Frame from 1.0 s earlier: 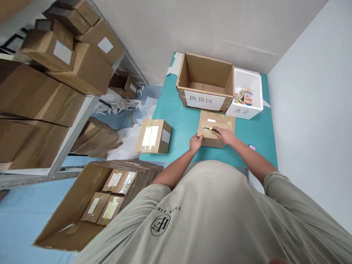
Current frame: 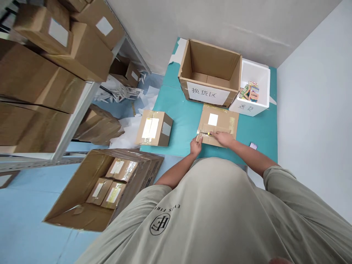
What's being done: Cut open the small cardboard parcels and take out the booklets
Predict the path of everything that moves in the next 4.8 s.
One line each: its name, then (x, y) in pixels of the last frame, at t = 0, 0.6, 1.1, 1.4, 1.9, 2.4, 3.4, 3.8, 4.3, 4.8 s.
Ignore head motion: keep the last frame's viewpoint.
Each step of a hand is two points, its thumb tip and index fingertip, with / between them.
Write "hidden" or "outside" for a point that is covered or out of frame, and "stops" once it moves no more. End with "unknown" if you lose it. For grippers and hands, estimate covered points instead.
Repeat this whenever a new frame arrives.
yellow and black utility knife: (209, 134) (226, 137) (237, 138) (237, 139) (233, 143) (234, 141) (228, 143) (229, 144) (231, 146) (232, 144)
left hand: (202, 135)/(202, 139) (199, 135)/(200, 140) (198, 135)/(197, 138) (200, 135)/(190, 129) (208, 145)/(208, 137) (210, 144)/(208, 135) (216, 136)/(220, 133) (218, 136)/(222, 132) (219, 135)/(222, 134) (217, 148)/(220, 139)
right hand: (217, 136)/(210, 133) (233, 140)/(227, 136) (234, 137)/(229, 130) (236, 139)/(230, 130) (233, 146)/(229, 139) (234, 145)/(232, 137) (228, 149)/(229, 140) (227, 150)/(230, 142) (232, 152)/(233, 143) (234, 149)/(230, 142)

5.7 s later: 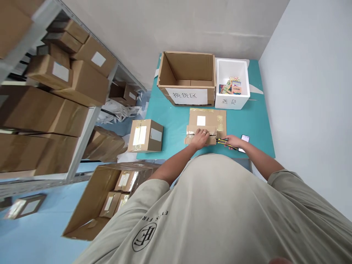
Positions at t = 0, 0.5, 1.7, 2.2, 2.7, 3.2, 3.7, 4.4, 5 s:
small taped cardboard parcel: (201, 136) (195, 135) (186, 141) (183, 141) (182, 141) (177, 136) (180, 135) (180, 136) (181, 138)
yellow and black utility knife: (225, 143) (233, 141) (216, 141) (213, 142) (214, 142) (217, 141) (204, 126) (190, 122) (194, 125)
left hand: (206, 145)/(209, 136) (199, 139)/(204, 139) (197, 143)/(190, 150) (184, 141)/(179, 146) (179, 146)/(174, 143) (181, 146)/(179, 139) (190, 144)/(191, 131) (190, 145)/(190, 132) (185, 138)/(186, 131)
right hand: (224, 144)/(219, 139) (232, 141)/(229, 135) (214, 143)/(216, 136) (211, 146)/(212, 137) (213, 148)/(215, 140) (215, 143)/(217, 137) (207, 129)/(202, 124) (198, 120)/(192, 122) (202, 125)/(195, 124)

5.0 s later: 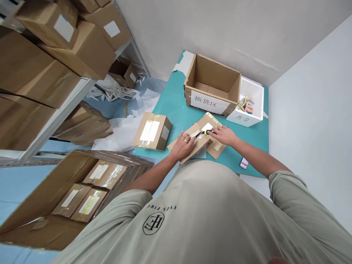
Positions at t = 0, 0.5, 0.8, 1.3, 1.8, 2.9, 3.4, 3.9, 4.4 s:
yellow and black utility knife: (207, 133) (207, 132) (207, 131) (224, 124) (214, 134) (219, 141) (217, 144) (236, 145) (230, 159)
left hand: (194, 144)/(197, 137) (187, 136)/(188, 127) (186, 136)/(188, 128) (186, 136)/(189, 132) (203, 152)/(196, 143) (201, 155)/(200, 146) (199, 154)/(199, 149) (193, 150)/(193, 152) (190, 153)/(194, 152)
right hand: (215, 135)/(208, 132) (214, 134)/(207, 132) (212, 134)/(205, 132) (226, 129)/(221, 121) (219, 137)/(212, 133) (221, 143)/(216, 141) (219, 148)/(214, 146) (234, 145)/(234, 142) (227, 157)/(227, 155)

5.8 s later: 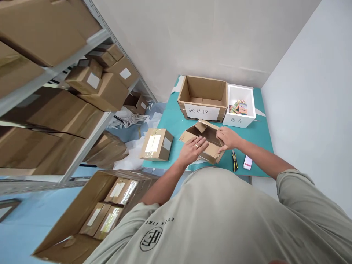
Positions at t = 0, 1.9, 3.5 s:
small taped cardboard parcel: (205, 143) (209, 137) (208, 144)
left hand: (201, 147)/(209, 144) (205, 123)/(210, 120) (196, 147)/(189, 140)
right hand: (214, 153)/(217, 142) (223, 132)/(212, 128) unknown

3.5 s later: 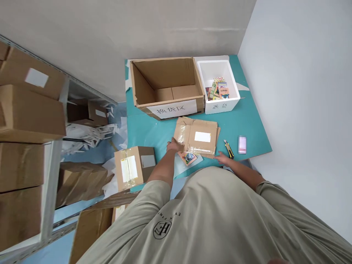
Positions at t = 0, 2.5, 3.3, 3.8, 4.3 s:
small taped cardboard parcel: (197, 137) (203, 141) stops
small peach illustrated booklet: (188, 157) (203, 126) (241, 112) (230, 122) (207, 124)
white wrapping sheet: (183, 166) (194, 119) (205, 130) (97, 139) (66, 148)
left hand: (185, 145)/(174, 140) (196, 124)/(195, 126) (195, 124)/(195, 123) (75, 127)/(81, 128) (99, 135)/(85, 139)

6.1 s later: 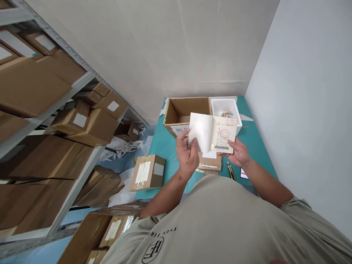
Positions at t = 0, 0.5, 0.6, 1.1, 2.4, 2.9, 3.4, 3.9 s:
left hand: (197, 138)/(194, 130) (210, 144)/(204, 136) (214, 147)/(206, 138) (213, 149)/(209, 141) (193, 140)/(189, 149) (197, 150)/(190, 153) (193, 147)/(192, 148) (194, 146)/(191, 149)
right hand: (226, 140)/(222, 131) (230, 134)/(213, 134) (230, 133)/(212, 133) (227, 134)/(208, 134) (226, 140)/(221, 131) (225, 141)/(220, 133) stops

